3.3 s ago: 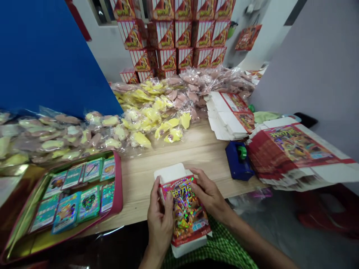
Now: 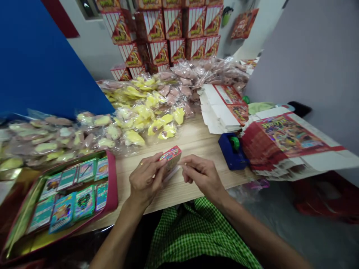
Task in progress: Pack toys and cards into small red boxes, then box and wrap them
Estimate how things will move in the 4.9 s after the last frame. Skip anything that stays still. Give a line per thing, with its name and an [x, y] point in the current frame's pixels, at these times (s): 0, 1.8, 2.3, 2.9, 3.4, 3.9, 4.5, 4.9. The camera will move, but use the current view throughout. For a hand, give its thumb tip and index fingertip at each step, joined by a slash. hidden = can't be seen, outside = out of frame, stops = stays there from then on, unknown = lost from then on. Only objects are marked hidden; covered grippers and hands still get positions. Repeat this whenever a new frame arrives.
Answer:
small red printed box: [170, 162] hidden hidden [153, 166] [152, 171] [156, 176] [165, 172] [180, 164]
bagged pink toy: hidden hidden hidden [181, 134] [176, 154] [185, 158] [172, 163] hidden
bunch of bagged pink toys: hidden hidden [179, 73] [176, 117] [171, 139] stops
right hand: [185, 169]/[178, 164] [181, 89]/[184, 79] [180, 80]/[185, 75] [175, 123]/[167, 108] [190, 166]/[178, 158] [197, 150]/[195, 154] [192, 167]/[183, 164] [190, 164]/[173, 154]

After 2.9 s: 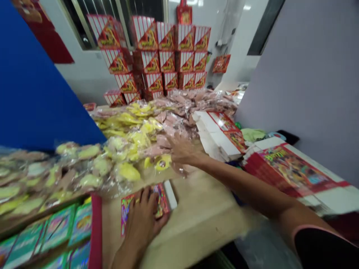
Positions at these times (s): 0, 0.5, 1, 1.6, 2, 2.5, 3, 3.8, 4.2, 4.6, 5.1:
small red printed box: [149, 205] [149, 215] [156, 225] [168, 221] [186, 208] [178, 228] [178, 228] [178, 228] [178, 228] [186, 211] [186, 210]
bagged pink toy: [182, 166] [178, 192] [196, 207] [185, 223] hidden hidden hidden hidden hidden hidden hidden
bunch of bagged pink toys: [175, 146] [171, 171] stops
small bunch of trading cards: hidden hidden hidden hidden hidden hidden [75, 236] [146, 187] [162, 208] [198, 180] [185, 193]
teal sword trading card: hidden hidden hidden hidden hidden hidden hidden [127, 226] [129, 229] [132, 232] [132, 232]
left hand: [164, 212]/[159, 199] [166, 232]/[157, 200] [174, 250]/[166, 204] [189, 245]/[169, 204] [212, 234]/[173, 187] [52, 247]/[68, 226] [49, 241]/[65, 232] [118, 251]/[127, 246] [146, 224]/[147, 224] [198, 219]/[175, 194] [200, 215]/[166, 193]
right hand: [175, 153]/[166, 137] [196, 206]/[181, 196] [212, 198]/[207, 199] [211, 228]/[199, 223] [208, 222]/[187, 213] [88, 248]/[92, 237] [82, 237]/[86, 231] [162, 188]/[161, 193] [175, 196]/[181, 207] [209, 178]/[201, 174] [205, 200]/[191, 188]

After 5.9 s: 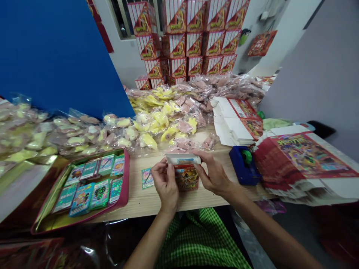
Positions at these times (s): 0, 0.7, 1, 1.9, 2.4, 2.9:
small red printed box: [185, 173] [185, 168] [185, 168] [185, 167] [202, 172] [206, 171]
left hand: [170, 167]/[165, 166] [170, 162]/[168, 156] [174, 169]/[176, 165] [182, 174]/[186, 167] [192, 171]/[196, 167] [198, 175]/[204, 171]
right hand: [198, 166]/[193, 153] [201, 165]/[193, 159] [201, 164]/[198, 156] [202, 169]/[194, 170] [253, 174]/[251, 171] [252, 181]/[255, 185]

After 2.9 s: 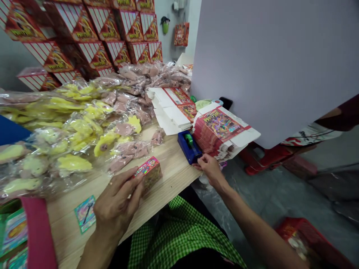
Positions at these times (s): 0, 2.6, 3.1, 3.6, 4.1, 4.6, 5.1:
small red printed box: [148, 173] outside stops
small red printed box: [223, 124] [223, 124] [156, 200] [156, 191] [162, 220] [162, 233] [160, 243]
left hand: [141, 182]/[145, 176] [72, 195]/[78, 186] [139, 228]/[142, 181] [140, 193]/[136, 184] [124, 208]/[131, 208] [125, 226]/[128, 215] [133, 243]/[136, 226]

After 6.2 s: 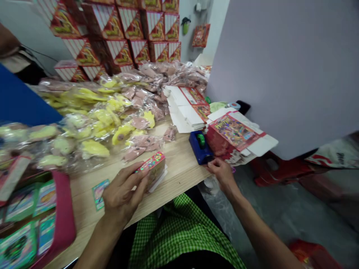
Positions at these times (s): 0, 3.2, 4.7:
small red printed box: [151, 170] [151, 187] [161, 170]
bagged pink toy: [169, 134] [175, 150] hidden
left hand: [146, 177]/[150, 172] [163, 172]/[151, 157] [169, 185]/[145, 160]
right hand: [209, 161]/[212, 166] [158, 137]/[166, 136] [173, 148]/[163, 130]

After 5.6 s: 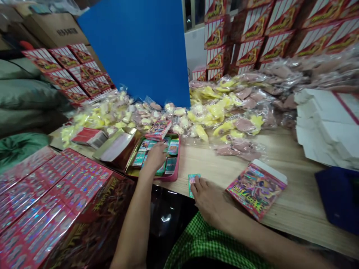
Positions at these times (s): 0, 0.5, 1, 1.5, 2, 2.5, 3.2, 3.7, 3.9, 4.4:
small red printed box: [257, 188] [257, 188] [257, 188] [257, 188] [257, 188] [265, 191] [247, 164] [249, 172] [248, 167] [248, 167]
teal sword trading card: [194, 184] [198, 182] [215, 169] [225, 152] [198, 167] stops
orange and blue trading cards: hidden [170, 151] [164, 143] [200, 142] [205, 155] [293, 162] hidden hidden hidden hidden
left hand: [164, 155]/[168, 150] [171, 152]/[175, 149] [167, 141]/[169, 141] [197, 143]/[188, 147] [203, 156]/[193, 157] [281, 187]/[251, 159] [264, 176]/[230, 146] [230, 157]/[221, 154] [229, 153]/[222, 152] [225, 154]/[224, 151]
right hand: [198, 201]/[191, 185] [208, 196]/[199, 186] [223, 175]/[218, 178] [231, 159]/[227, 160] [215, 159]/[211, 163] [308, 165]/[300, 167] [279, 171]/[269, 157] [271, 176]/[268, 163] [268, 165]/[258, 162] [269, 163]/[260, 151]

